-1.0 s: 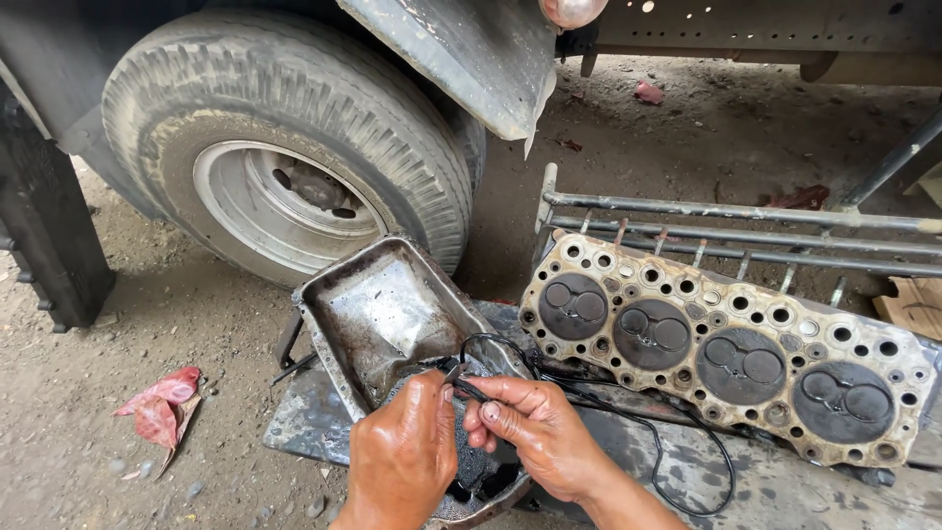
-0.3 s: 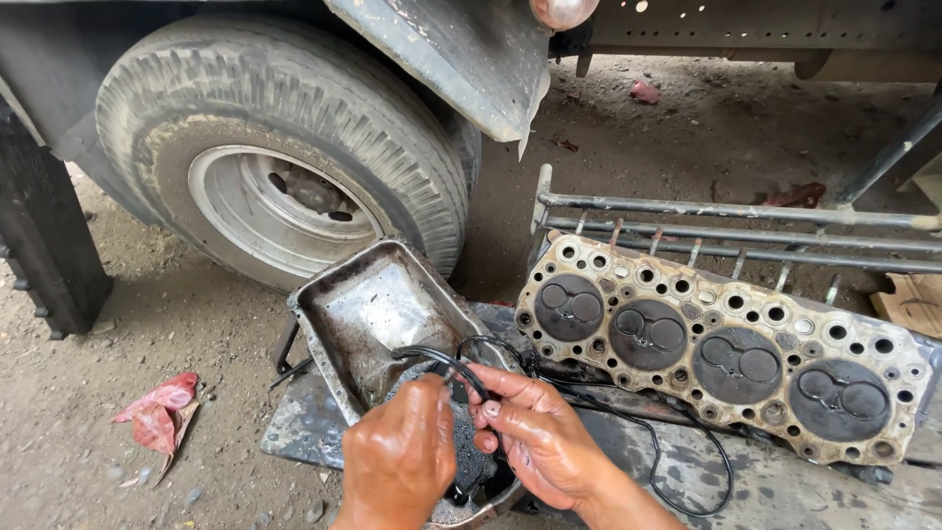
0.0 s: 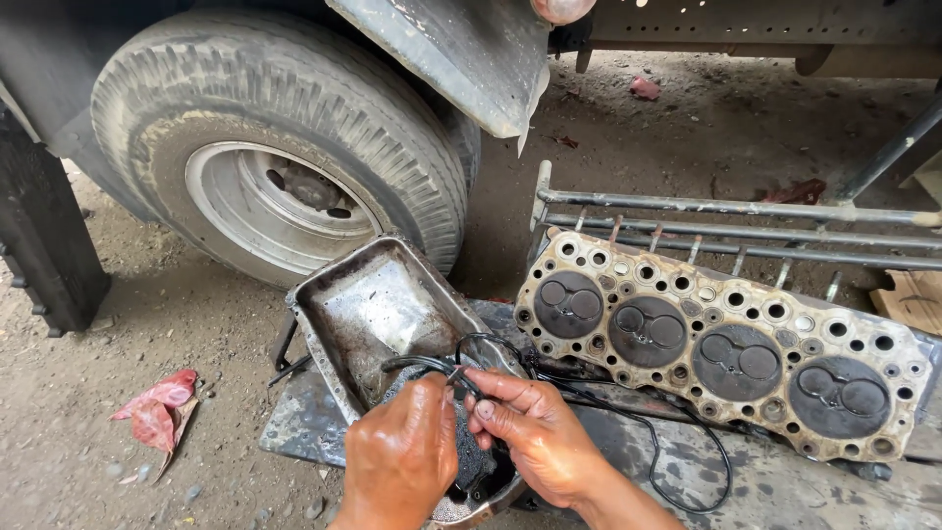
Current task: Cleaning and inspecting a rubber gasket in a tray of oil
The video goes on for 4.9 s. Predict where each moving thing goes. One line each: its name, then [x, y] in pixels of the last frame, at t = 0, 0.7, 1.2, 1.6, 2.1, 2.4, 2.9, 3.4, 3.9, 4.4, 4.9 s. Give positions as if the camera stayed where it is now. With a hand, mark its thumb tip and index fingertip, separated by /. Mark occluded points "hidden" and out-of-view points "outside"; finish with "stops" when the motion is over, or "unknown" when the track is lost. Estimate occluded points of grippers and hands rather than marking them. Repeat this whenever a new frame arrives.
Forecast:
small metal scraper blade: [453, 374] [452, 384] hidden hidden hidden hidden hidden [473, 386] [470, 383] [467, 379] [464, 375]
left hand: [442, 394]/[440, 384] [446, 405]/[440, 399] [458, 403]/[460, 418] [462, 389]/[462, 404] [469, 410]/[473, 405] [462, 404]/[466, 406] [466, 396]/[467, 396] [468, 405]/[471, 397] [469, 404]/[473, 399] [470, 400]/[469, 399] [452, 402]/[456, 388]

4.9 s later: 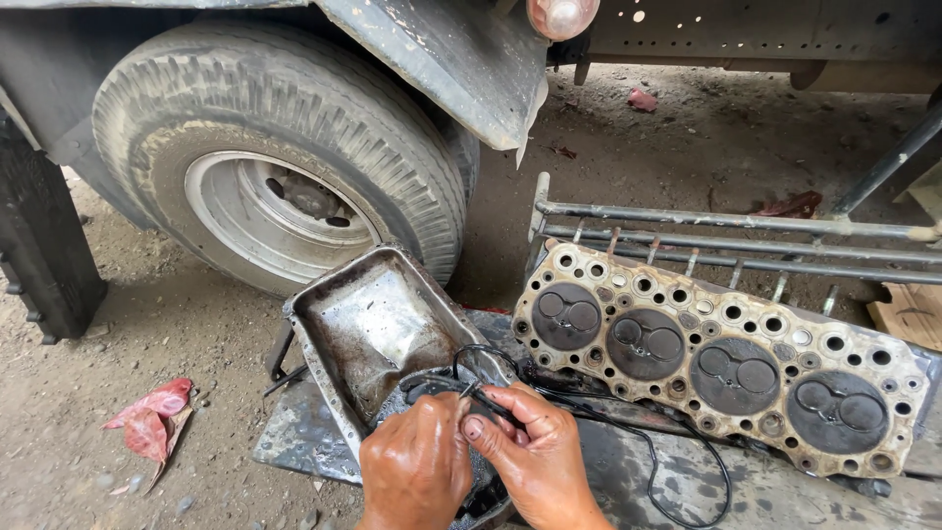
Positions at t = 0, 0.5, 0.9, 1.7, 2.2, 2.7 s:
black rubber gasket: [477, 395] [466, 397] [473, 403] [474, 392] [471, 382] [470, 375]
left hand: [456, 417]/[460, 403] [461, 425]/[460, 410] [449, 401]/[445, 402] [456, 411]/[455, 415] [436, 400]/[434, 370] [463, 425]/[463, 404]
right hand: [469, 429]/[474, 402] [472, 435]/[468, 411] [469, 430]/[472, 414] [501, 433]/[477, 402] [501, 419]/[480, 390] [501, 407]/[473, 386]

